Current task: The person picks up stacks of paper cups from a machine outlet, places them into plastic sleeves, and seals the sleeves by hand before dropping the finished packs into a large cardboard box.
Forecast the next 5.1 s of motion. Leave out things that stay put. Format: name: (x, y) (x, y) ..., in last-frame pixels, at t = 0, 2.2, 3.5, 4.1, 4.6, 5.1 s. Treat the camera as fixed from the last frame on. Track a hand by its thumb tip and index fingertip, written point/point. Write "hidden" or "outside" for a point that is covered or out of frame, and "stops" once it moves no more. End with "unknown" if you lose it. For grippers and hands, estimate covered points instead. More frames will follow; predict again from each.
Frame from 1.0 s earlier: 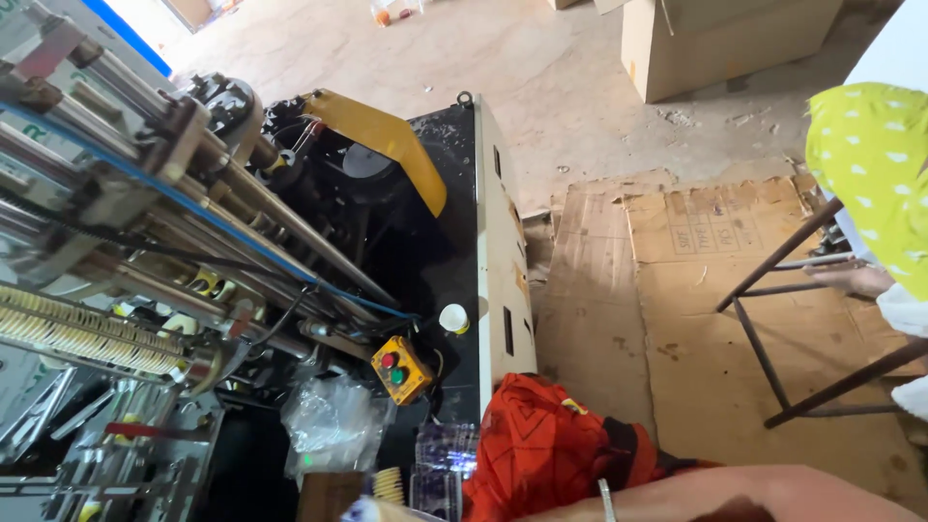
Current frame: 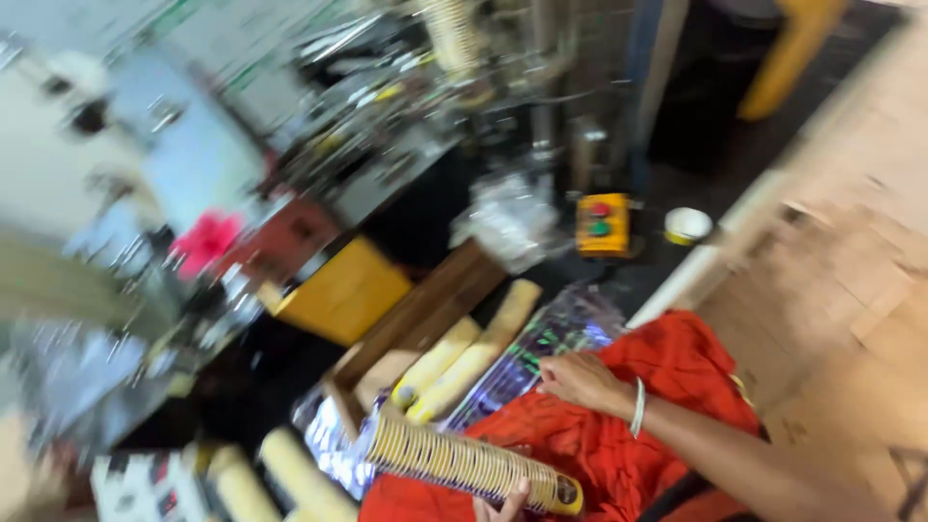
long stack of yellow paper cups: (478, 355) (479, 354) (336, 313) (354, 332) stops
right hand: (540, 399)/(550, 383) (538, 333)/(542, 321) (430, 282)/(428, 269) (485, 265)/(487, 264) (481, 317)/(490, 284) (494, 355)/(495, 338)

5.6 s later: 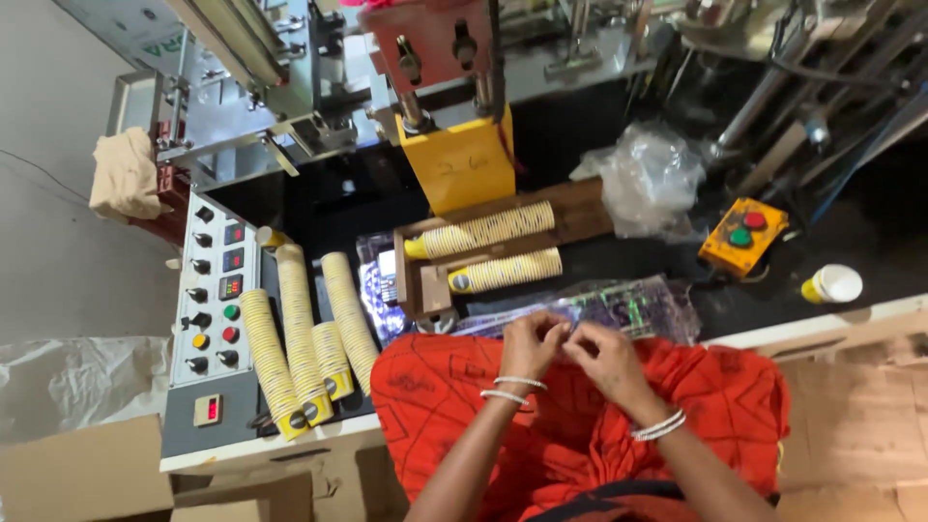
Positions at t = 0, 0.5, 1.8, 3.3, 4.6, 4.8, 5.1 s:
long stack of yellow paper cups: (481, 231) (481, 231) (484, 226) (602, 436) (581, 497) (599, 429) (645, 388)
clear purple-printed plastic sleeve: (568, 331) (593, 349) (480, 295) (591, 351) (623, 447) (624, 380) (659, 354)
left hand: (565, 324)/(561, 321) (592, 363)/(586, 352) (448, 241)/(446, 245) (594, 481)/(592, 480) (575, 449)/(590, 437) (561, 342)/(567, 355) (569, 312)/(585, 304)
right hand: (571, 337)/(581, 342) (606, 347)/(615, 323) (536, 234)/(542, 191) (657, 427)/(652, 429) (690, 359)/(694, 375) (759, 367)/(734, 347) (718, 343)/(699, 315)

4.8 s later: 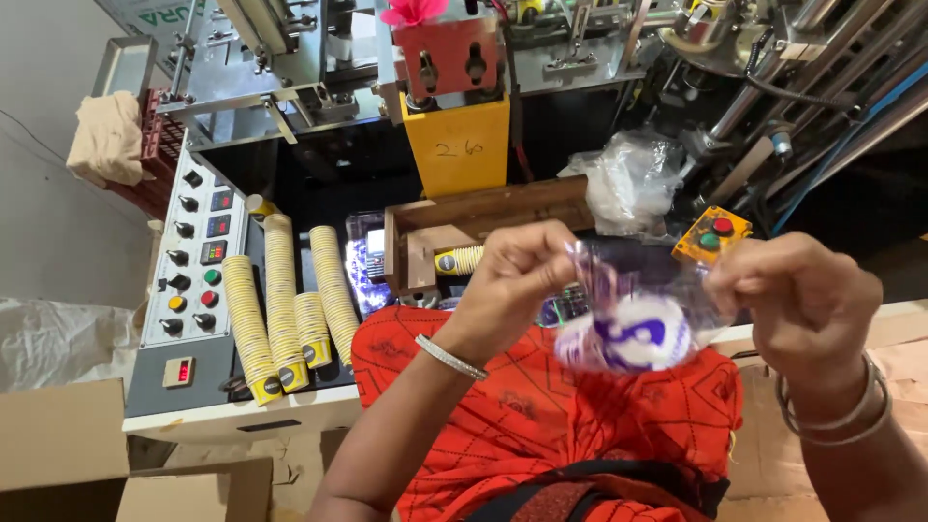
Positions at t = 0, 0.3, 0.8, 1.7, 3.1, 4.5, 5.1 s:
long stack of yellow paper cups: (624, 336) (658, 313) (661, 381) (577, 372) (502, 353) hidden hidden
stack of yellow paper cups: (467, 261) (467, 261) (467, 261) (467, 261) (467, 261) (455, 216) (448, 219)
short stack of yellow paper cups: (312, 329) (312, 329) (312, 329) (312, 329) (312, 329) (265, 299) (502, 228)
clear purple-printed plastic sleeve: (631, 316) (658, 301) (669, 371) (577, 365) (504, 342) hidden hidden
left hand: (577, 275)/(580, 290) (583, 254)/(596, 249) (644, 412)/(624, 435) (604, 315)/(609, 318) (488, 398)/(480, 352) (299, 320)/(259, 290) (475, 251)/(450, 219)
right hand: (752, 307)/(732, 289) (707, 300)/(695, 270) (689, 311)/(697, 297) (615, 315)/(601, 292) (557, 277)/(551, 307) (417, 241)/(447, 196) (501, 247)/(508, 211)

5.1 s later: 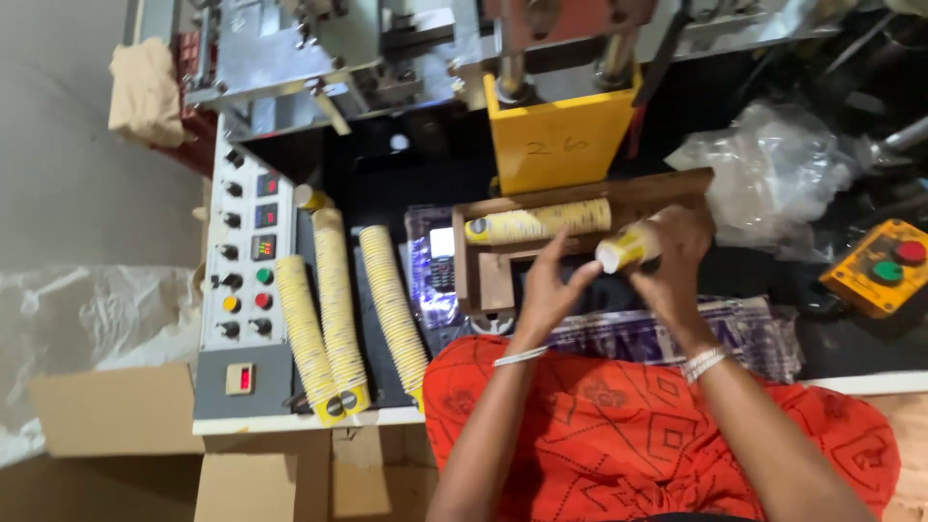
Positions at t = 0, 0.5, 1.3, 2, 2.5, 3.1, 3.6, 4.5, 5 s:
stack of yellow paper cups: (539, 222) (539, 222) (571, 202) (577, 233) stops
few nested yellow paper cups: hidden hidden (700, 205) (713, 239) (568, 304) (578, 292) (573, 293) hidden hidden
long stack of yellow paper cups: hidden hidden hidden hidden outside outside outside (671, 268) (665, 264)
left hand: (597, 274)/(567, 233) (571, 275)/(568, 261) (612, 233)/(649, 193) (649, 253)/(666, 203) (584, 313)/(561, 276) (591, 302)/(573, 270) (581, 309)/(566, 272) (561, 295)/(559, 254) (544, 288)/(546, 262)
right hand: (623, 265)/(638, 226) (639, 239)/(681, 198) (710, 209)/(717, 212) (726, 245)/(729, 242) outside outside (901, 131)/outside (663, 290)/(660, 293) (708, 278)/(747, 240)

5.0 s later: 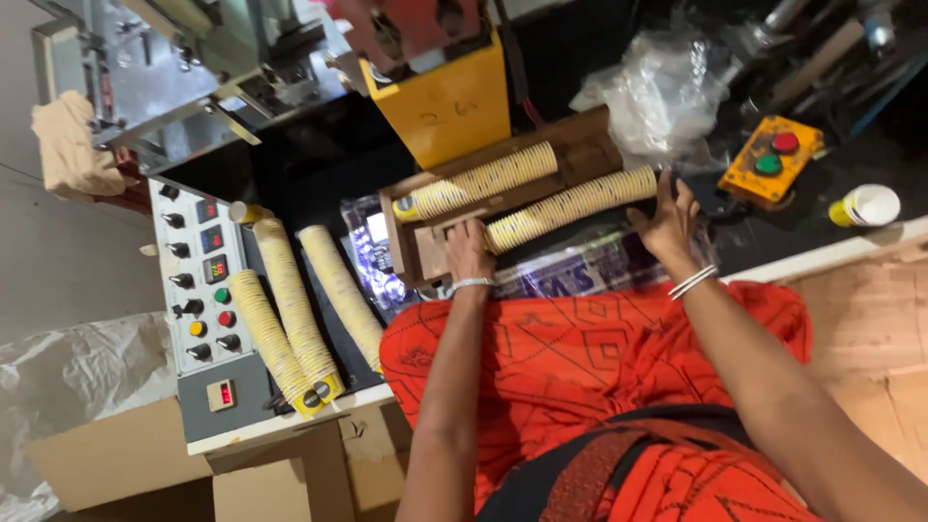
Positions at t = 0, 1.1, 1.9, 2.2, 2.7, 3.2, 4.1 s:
stack of yellow paper cups: (476, 181) (476, 181) (476, 181) (476, 181) (473, 191) (542, 262) (623, 452)
long stack of yellow paper cups: (571, 207) (566, 242) stops
clear purple-printed plastic sleeve: (587, 270) (594, 284) (609, 299) (605, 289) (470, 263) (501, 267) (596, 240)
left hand: (484, 251)/(480, 226) (607, 284)/(582, 262) (600, 287)/(597, 286) (581, 275)/(582, 275) (441, 217)/(423, 216) (492, 222)/(484, 223) (615, 299)/(621, 300)
right hand: (630, 213)/(658, 170) (607, 284)/(620, 288) (619, 288)/(618, 271) (630, 263)/(630, 257) (542, 207)/(543, 182) (609, 265)/(579, 274) (631, 329)/(606, 309)

